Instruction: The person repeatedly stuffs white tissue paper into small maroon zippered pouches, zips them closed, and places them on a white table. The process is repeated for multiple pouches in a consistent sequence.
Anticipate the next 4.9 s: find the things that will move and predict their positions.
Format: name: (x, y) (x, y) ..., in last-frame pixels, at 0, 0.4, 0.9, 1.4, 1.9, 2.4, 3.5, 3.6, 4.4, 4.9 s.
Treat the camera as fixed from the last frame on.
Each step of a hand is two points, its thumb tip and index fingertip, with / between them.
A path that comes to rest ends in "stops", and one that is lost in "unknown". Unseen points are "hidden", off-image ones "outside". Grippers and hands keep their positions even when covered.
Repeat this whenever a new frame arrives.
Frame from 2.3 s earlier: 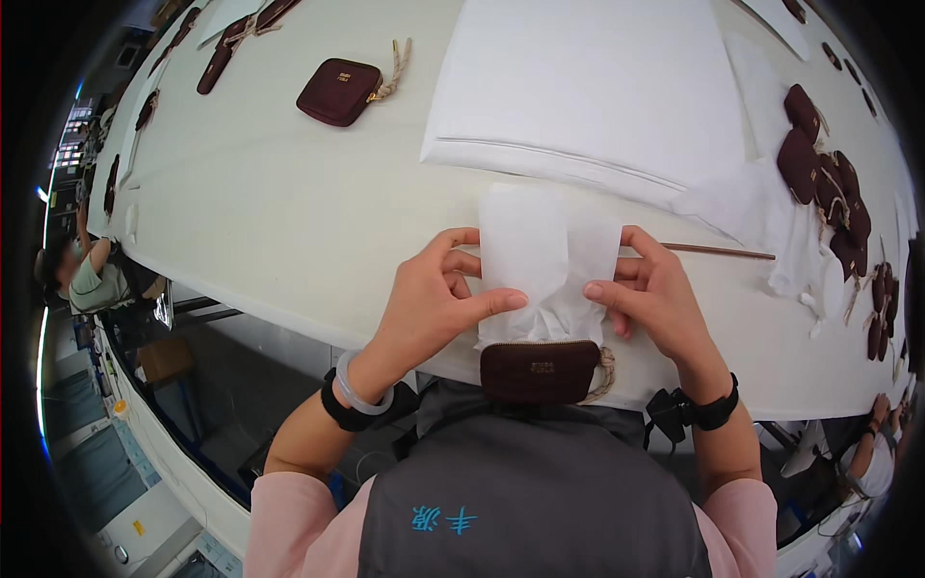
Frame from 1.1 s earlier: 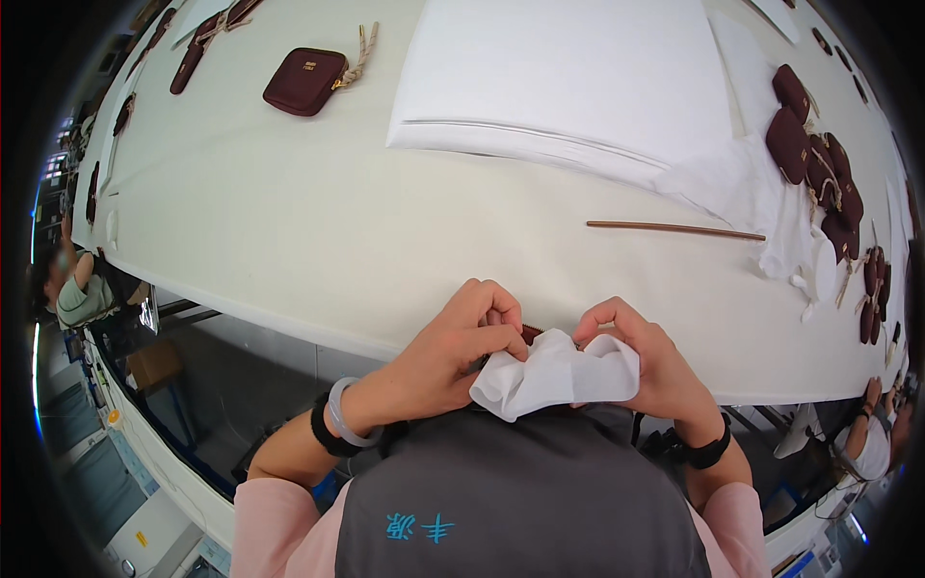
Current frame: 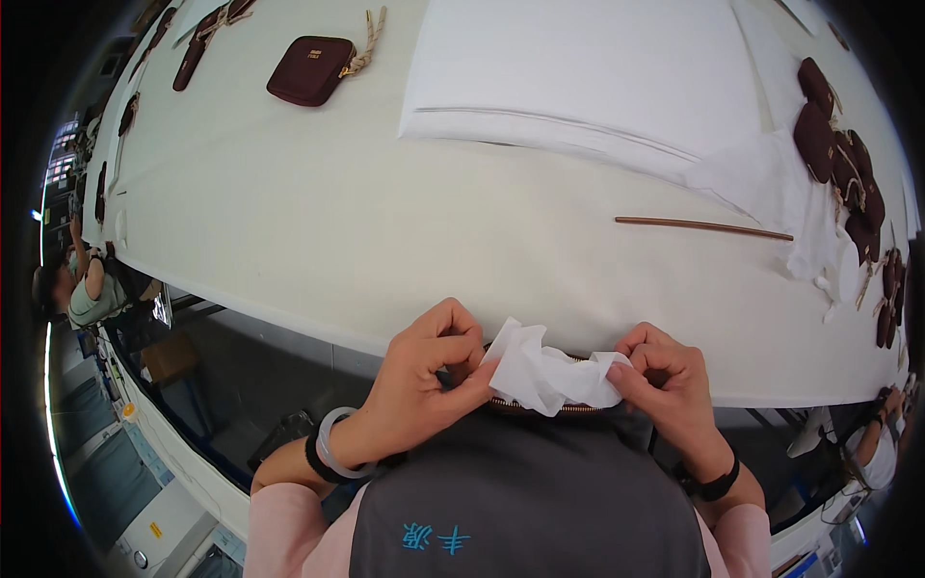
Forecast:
maroon zippered pouch: (556, 405) (541, 407) (545, 394) (553, 392) (562, 398) (565, 398) (557, 409) (555, 409) (548, 387) (565, 384)
white tissue paper: (551, 374) (543, 395) (547, 353) (550, 347) (554, 346) (568, 362) (546, 387) (542, 388) (558, 360) (571, 349)
left hand: (493, 371)/(470, 379) (494, 392)/(513, 350) (505, 359)/(521, 321) (510, 353)/(510, 327) (509, 353)/(495, 344) (509, 352)/(518, 334) (505, 370)/(520, 346) (508, 376)/(522, 351) (515, 362)/(520, 356) (544, 368)/(536, 351)
right hand: (612, 371)/(625, 390) (599, 400)/(589, 366) (598, 363)/(593, 342) (589, 362)/(573, 287) (570, 386)/(568, 315) (555, 351)/(545, 328) (545, 364)/(542, 338) (550, 367)/(553, 343) (571, 404)/(549, 349) (585, 390)/(566, 330)

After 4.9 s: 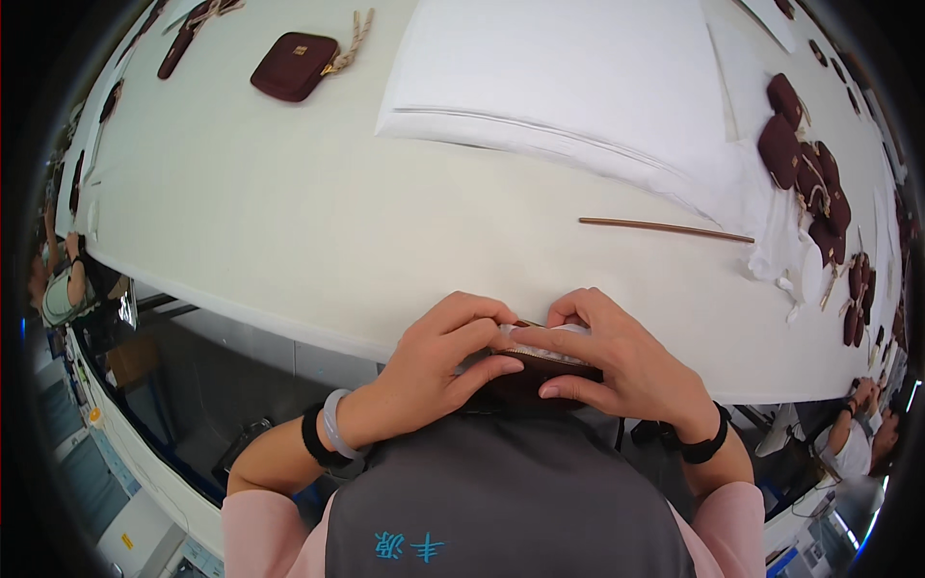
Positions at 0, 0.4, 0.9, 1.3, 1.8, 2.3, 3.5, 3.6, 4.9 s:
maroon zippered pouch: (532, 379) (561, 378) (566, 392) (567, 399) (565, 398) (562, 397) (558, 389) (559, 389) (534, 374)
white tissue paper: (538, 344) (564, 340) (570, 373) (570, 379) (555, 377) (555, 381) (561, 372) (561, 372) (548, 331)
left hand: (511, 363)/(503, 346) (540, 363)/(550, 334) (543, 405)/(579, 351) (548, 412)/(579, 357) (547, 416)/(577, 369) (550, 413)/(563, 364) (540, 404)/(565, 361) (541, 404)/(566, 361) (523, 342)/(528, 331)
right hand: (552, 384)/(532, 325) (587, 386)/(587, 345) (599, 401)/(598, 374) (601, 404)/(606, 379) (595, 402)/(595, 383) (592, 397)/(597, 382) (586, 372)/(587, 358) (585, 371)/(588, 357) (539, 353)/(573, 342)

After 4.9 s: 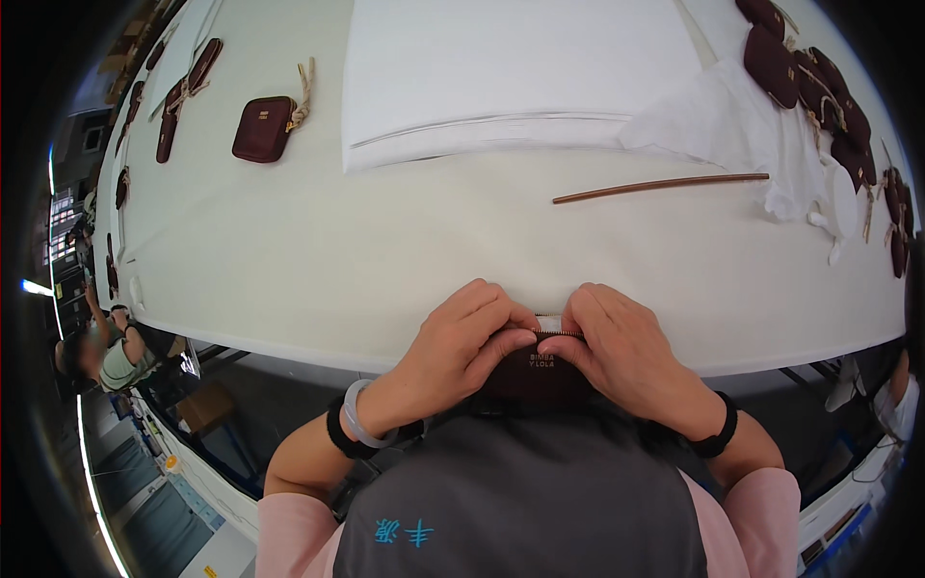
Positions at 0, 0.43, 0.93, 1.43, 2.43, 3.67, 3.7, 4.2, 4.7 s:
maroon zippered pouch: (539, 370) (540, 345) (547, 328) (549, 332) (541, 356) (507, 456) (507, 454) (508, 432) (502, 430)
white tissue paper: (548, 324) hidden hidden hidden hidden (472, 465) (471, 460) (492, 429) (497, 426)
left hand: (524, 338)/(527, 327) (520, 289)/(513, 290) (572, 337)/(557, 245) (556, 304)/(570, 285) (539, 338)/(540, 285) (502, 508)/(483, 477) (499, 511)/(485, 474) (523, 481)/(509, 438) (523, 473)/(505, 432)
right hand: (542, 347)/(578, 330) (532, 302)/(563, 293) (555, 363)/(571, 273) (596, 350)/(605, 330) (576, 316)/(570, 300) (599, 464)/(571, 468) (601, 464)/(572, 467) (557, 431)/(546, 410) (548, 414)/(551, 407)

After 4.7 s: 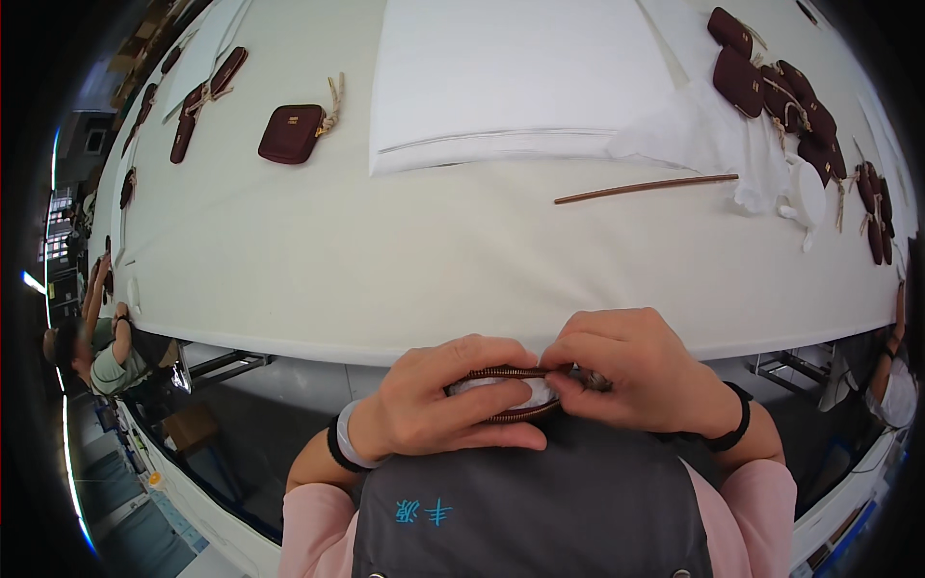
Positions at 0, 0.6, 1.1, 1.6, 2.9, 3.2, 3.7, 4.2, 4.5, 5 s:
maroon zippered pouch: (517, 393) (499, 383) (470, 362) (446, 346) (479, 373) (463, 375) (456, 361) (498, 386) (513, 382) (518, 388)
white tissue paper: (513, 390) (492, 382) hidden hidden hidden (465, 362) (448, 337) (478, 347) (503, 356) (496, 366)
left hand: (539, 436)/(522, 389) (492, 385)/(513, 341) (432, 350)/(458, 330) (423, 342)/(459, 324) (475, 345)/(485, 334) (459, 367)/(469, 347) (456, 367)/(452, 337) (492, 383)/(506, 364) (514, 406)/(532, 345) (529, 429)/(550, 367)
right hand: (558, 379)/(561, 370) (544, 377)/(538, 366) (494, 370)/(487, 346) (479, 368)/(465, 346) (512, 365)/(491, 340) (528, 362)/(480, 354) (510, 346)/(470, 334) (562, 364)/(526, 358) (592, 384)/(568, 383) (579, 366)/(560, 343)

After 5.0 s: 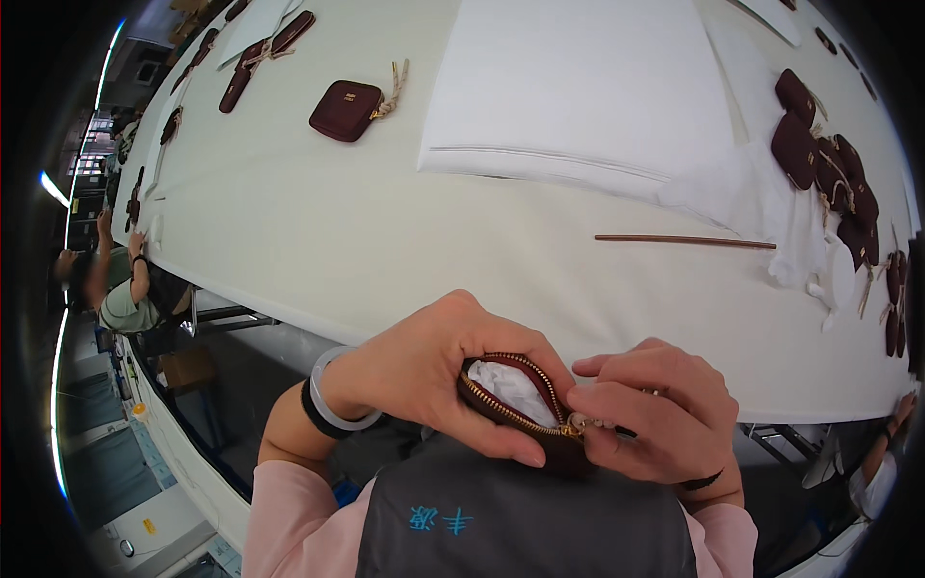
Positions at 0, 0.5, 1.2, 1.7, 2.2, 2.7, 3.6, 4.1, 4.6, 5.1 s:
maroon zippered pouch: (528, 418) (517, 419) (560, 440) (557, 438) (537, 439) (499, 334) (499, 373) (502, 390) (500, 371) (475, 360)
white tissue paper: (512, 392) (515, 402) (550, 435) (572, 436) (561, 443) (522, 320) (525, 369) (526, 388) hidden hidden
thin brown wooden stick: (688, 240) (688, 240) (688, 240) (688, 240) (688, 240) (677, 242) (662, 361) (659, 389) (656, 379) (664, 256)
left hand: (528, 458)/(563, 405) (508, 473)/(565, 399) (568, 474)/(588, 440) (560, 467)/(594, 408) (551, 490)/(594, 427) (528, 345)/(541, 287) (534, 400)/(548, 348) (534, 415)/(549, 369) (532, 392)/(543, 362) (506, 360)/(512, 328)
right hand: (589, 408)/(579, 386) (595, 423)/(541, 394) (623, 435)/(602, 414) (616, 447)/(633, 425) (625, 420)/(630, 381) (673, 264)/(676, 239) (631, 363)/(639, 345) (631, 378)/(640, 368) (617, 368)/(626, 358) (565, 331)/(569, 299)

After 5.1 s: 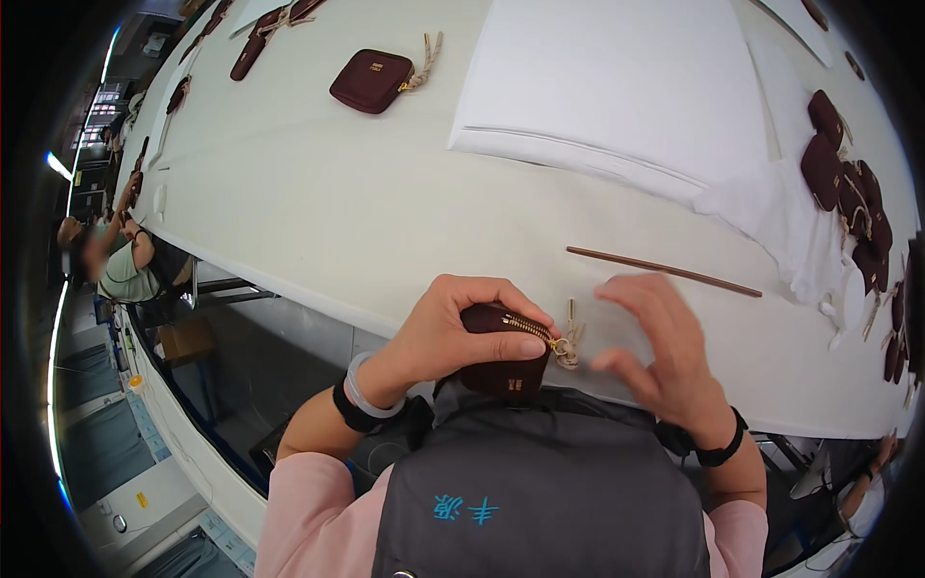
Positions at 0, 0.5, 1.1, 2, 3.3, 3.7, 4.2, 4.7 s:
maroon zippered pouch: (506, 357) (533, 381) (541, 367) (511, 234) (466, 275) (466, 275) (486, 268) (499, 265)
left hand: (535, 357)/(542, 323) (549, 441)/(569, 384) (585, 363)/(587, 333) (398, 203)/(473, 142) (384, 239)/(376, 207) (384, 241)/(373, 208) (470, 302)/(448, 300) (433, 250)/(426, 262)
right hand: (596, 331)/(605, 299) (587, 388)/(587, 370) (555, 277)/(538, 259) (643, 197)/(579, 180) (484, 426)/(385, 245) (492, 393)/(407, 263) (519, 341)/(476, 218) (519, 201)/(527, 124)

